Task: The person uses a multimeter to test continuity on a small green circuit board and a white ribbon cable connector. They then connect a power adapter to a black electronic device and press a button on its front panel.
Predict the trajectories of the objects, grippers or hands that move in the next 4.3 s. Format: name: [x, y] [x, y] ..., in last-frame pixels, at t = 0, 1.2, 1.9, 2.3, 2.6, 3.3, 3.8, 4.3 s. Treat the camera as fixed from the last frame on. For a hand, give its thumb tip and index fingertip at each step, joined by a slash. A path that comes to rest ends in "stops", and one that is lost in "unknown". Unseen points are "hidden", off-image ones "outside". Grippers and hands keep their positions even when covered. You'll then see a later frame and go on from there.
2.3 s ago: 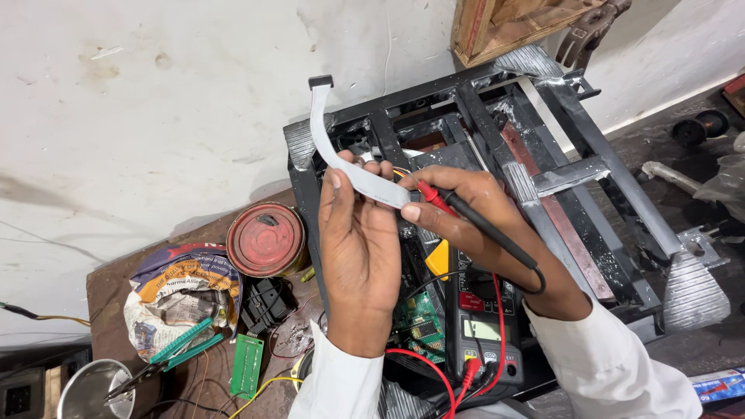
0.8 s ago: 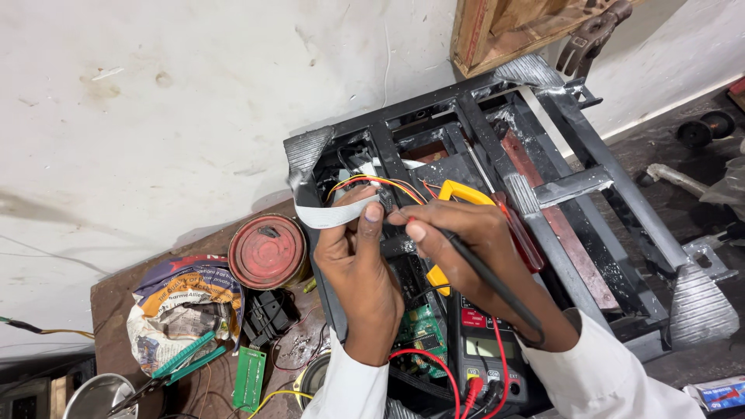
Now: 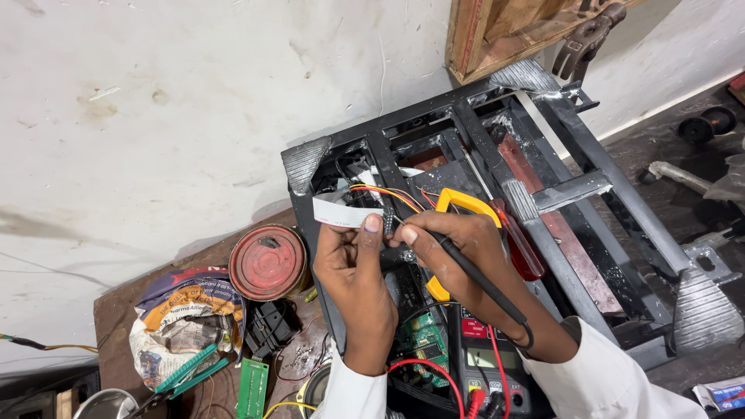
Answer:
white ribbon cable: [338, 214] [385, 190] [351, 195] [352, 198] [353, 201] [353, 196] [370, 190] [377, 186]
black test probe: [480, 277] [468, 270] [464, 268] [476, 251] [491, 224] [471, 263] [474, 251] [481, 251]
left hand: [373, 219]/[372, 215] [396, 219]/[403, 205] [377, 215]/[397, 199] [384, 215]/[400, 201] [384, 218]/[399, 201] [382, 217]/[396, 201] [392, 217]/[394, 201] [391, 222]/[368, 207]
right hand: [408, 234]/[400, 243] [413, 235]/[411, 225] [404, 235]/[402, 228] [412, 230]/[407, 248] [415, 222]/[409, 246] [408, 235]/[399, 240] [409, 234]/[398, 241] [405, 234]/[405, 224]

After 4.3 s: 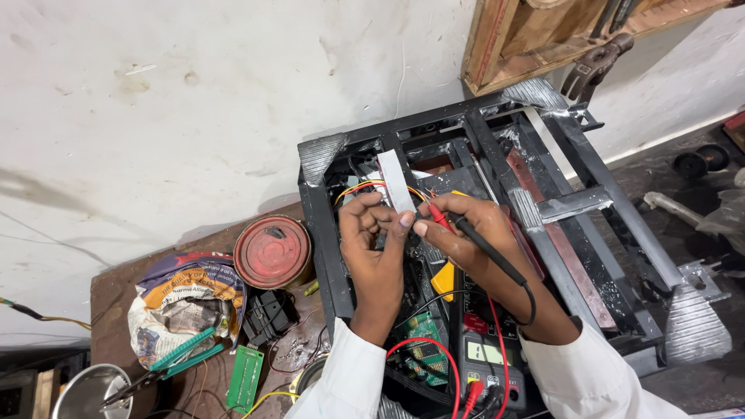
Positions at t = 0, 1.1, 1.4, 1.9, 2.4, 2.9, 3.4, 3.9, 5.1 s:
white ribbon cable: [395, 180] [434, 219] [455, 156] [494, 192] [457, 252] [410, 285] [431, 303] [432, 300] [421, 293]
red test probe: [439, 216] [496, 227] [527, 178] [534, 204] [519, 248] [466, 234] [476, 205] [467, 206] [454, 200]
black test probe: [489, 250] [553, 237] [536, 192] [547, 207] [574, 247] [544, 246] [530, 239] [522, 236] [517, 243]
left hand: [405, 215]/[384, 200] [397, 209]/[365, 186] [372, 198]/[352, 189] [383, 196]/[428, 243] [390, 194]/[424, 200] [360, 202]/[356, 200] [441, 227]/[438, 229] [429, 218]/[433, 222] [414, 213]/[406, 201]
right hand: [418, 229]/[417, 221] [510, 234]/[487, 239] [549, 181]/[524, 192] [551, 218]/[531, 220] [527, 266]/[510, 276] [455, 245]/[470, 264] [442, 215]/[438, 211] [442, 213]/[438, 219] [452, 200]/[439, 196]

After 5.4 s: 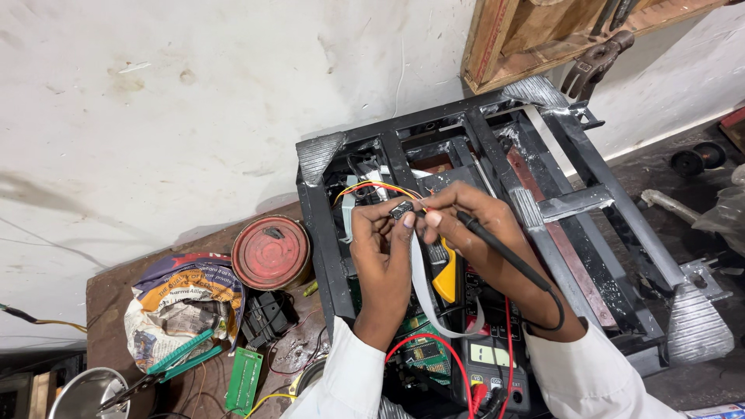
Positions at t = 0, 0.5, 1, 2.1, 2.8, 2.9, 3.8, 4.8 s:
white ribbon cable: [423, 297] [421, 293] [421, 295] [429, 298] [437, 305] stops
red test probe: [428, 213] hidden hidden [452, 219] [454, 228] [453, 226] [462, 232] [468, 230]
black test probe: [503, 250] [491, 256] [492, 254] [489, 253] [494, 260] [498, 257] [501, 263] [512, 297]
left hand: [409, 215]/[401, 206] [410, 217]/[402, 206] [409, 217]/[403, 207] [419, 224]/[410, 211] [421, 230]/[410, 223] stops
right hand: [433, 215]/[422, 213] [425, 220]/[424, 219] [426, 218]/[424, 219] [436, 226]/[434, 218] [440, 238]/[441, 221] [444, 238]/[443, 221] [449, 244]/[452, 215] [447, 236]/[448, 223]

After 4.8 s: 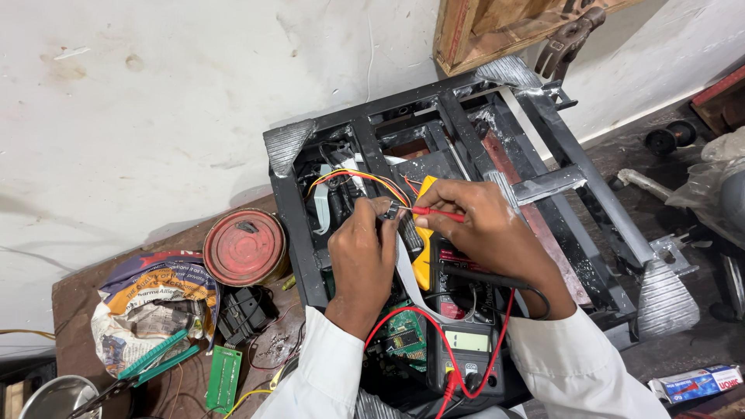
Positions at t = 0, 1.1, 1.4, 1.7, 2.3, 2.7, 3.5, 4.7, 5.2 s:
white ribbon cable: [411, 285] [410, 282] [410, 283] [409, 279] [412, 282] [412, 278] [410, 277] [425, 276] [431, 287]
red test probe: [440, 214] [433, 213] [438, 215] [424, 211] [420, 211] [420, 208] [426, 200] [487, 215] [472, 220]
black test probe: [480, 276] [480, 276] [480, 276] [480, 276] [480, 276] [480, 276] [480, 276] [470, 212] [447, 217]
left hand: [390, 216]/[380, 212] [393, 217]/[381, 211] [392, 215]/[382, 211] [393, 214]/[381, 209] [397, 213]/[382, 209] [398, 209]/[382, 203] [396, 208]/[382, 204] [410, 212]/[406, 198] [418, 222]/[417, 207]
right hand: [419, 221]/[419, 208] [419, 214]/[424, 215] [417, 222]/[427, 198] [421, 205]/[418, 207] [418, 213]/[418, 211] [419, 214]/[421, 213] [424, 206]/[422, 199] [460, 226]/[461, 218] [441, 221]/[446, 217]

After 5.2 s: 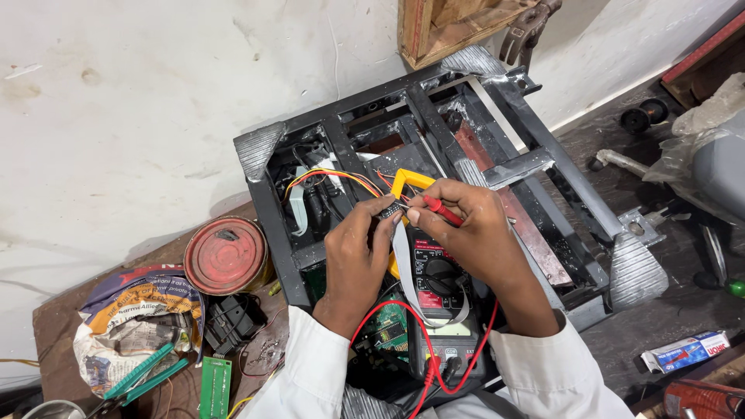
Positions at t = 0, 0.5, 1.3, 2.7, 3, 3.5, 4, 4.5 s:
white ribbon cable: [406, 279] [407, 281] [406, 276] [404, 275] [404, 271] [404, 250] [395, 243] [395, 236]
red test probe: [442, 211] [440, 211] [439, 210] [427, 202] [431, 208] [402, 176] [410, 148] [416, 155]
black test probe: [417, 209] [415, 211] [432, 218] [424, 213] [425, 214] [390, 186] [405, 156] [400, 160]
left hand: [390, 216]/[388, 202] [392, 220]/[387, 210] [393, 218]/[386, 208] [394, 220]/[387, 217] [396, 218]/[389, 213] [379, 184]/[370, 180] [388, 151]/[389, 146] [382, 163]/[381, 149]
right hand: [412, 215]/[417, 210] [412, 215]/[413, 207] [406, 213]/[415, 201] [408, 222]/[418, 196] [415, 218]/[418, 204] [392, 187]/[393, 177] [391, 162]/[393, 147] [398, 163]/[402, 148]

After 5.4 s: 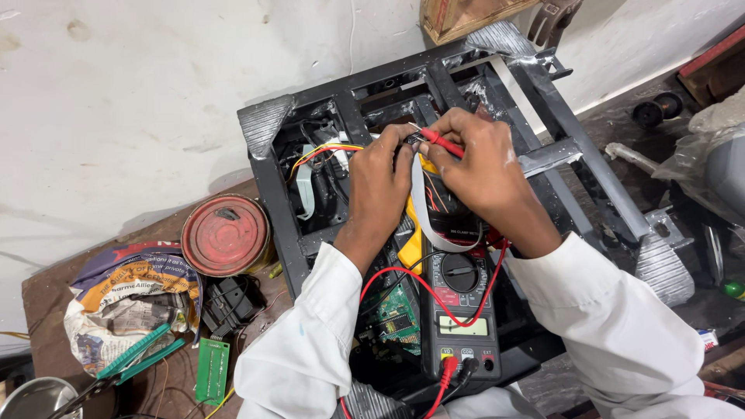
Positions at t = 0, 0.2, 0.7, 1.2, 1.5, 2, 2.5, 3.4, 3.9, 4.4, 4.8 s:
white ribbon cable: [425, 227] [425, 225] [422, 222] [258, 244] [118, 325] [271, 290] [262, 307] stops
black and yellow clamp meter: [456, 268] [456, 268] [456, 268] [456, 268] [456, 268] [463, 271] [478, 253] [491, 238] [111, 283] outside [60, 309]
red test probe: [442, 143] [442, 141] [458, 132] [581, 178] [504, 264] [508, 261] [563, 280] [570, 256] [216, 213] hidden hidden
black test probe: [426, 142] [431, 135] [443, 118] [556, 179] [490, 272] [517, 275] [572, 298] [570, 276] [228, 247] hidden hidden
left hand: [407, 144]/[411, 130] [408, 145]/[412, 130] [404, 138]/[407, 123] [191, 204]/[175, 186] [77, 307]/[78, 295] [274, 286]/[269, 258] [464, 310]/[447, 291] [435, 319]/[359, 240] [288, 384]/[170, 300] [141, 392]/[113, 354] [121, 354]/[51, 347]
right hand: [425, 144]/[432, 135] [426, 145]/[431, 141] [433, 147]/[434, 136] [534, 203]/[531, 182] [468, 285]/[494, 263] [472, 283]/[472, 264] [480, 312]/[505, 246] [519, 283]/[510, 229] [224, 313]/[185, 222] outside/[44, 304] [288, 271]/[275, 266]

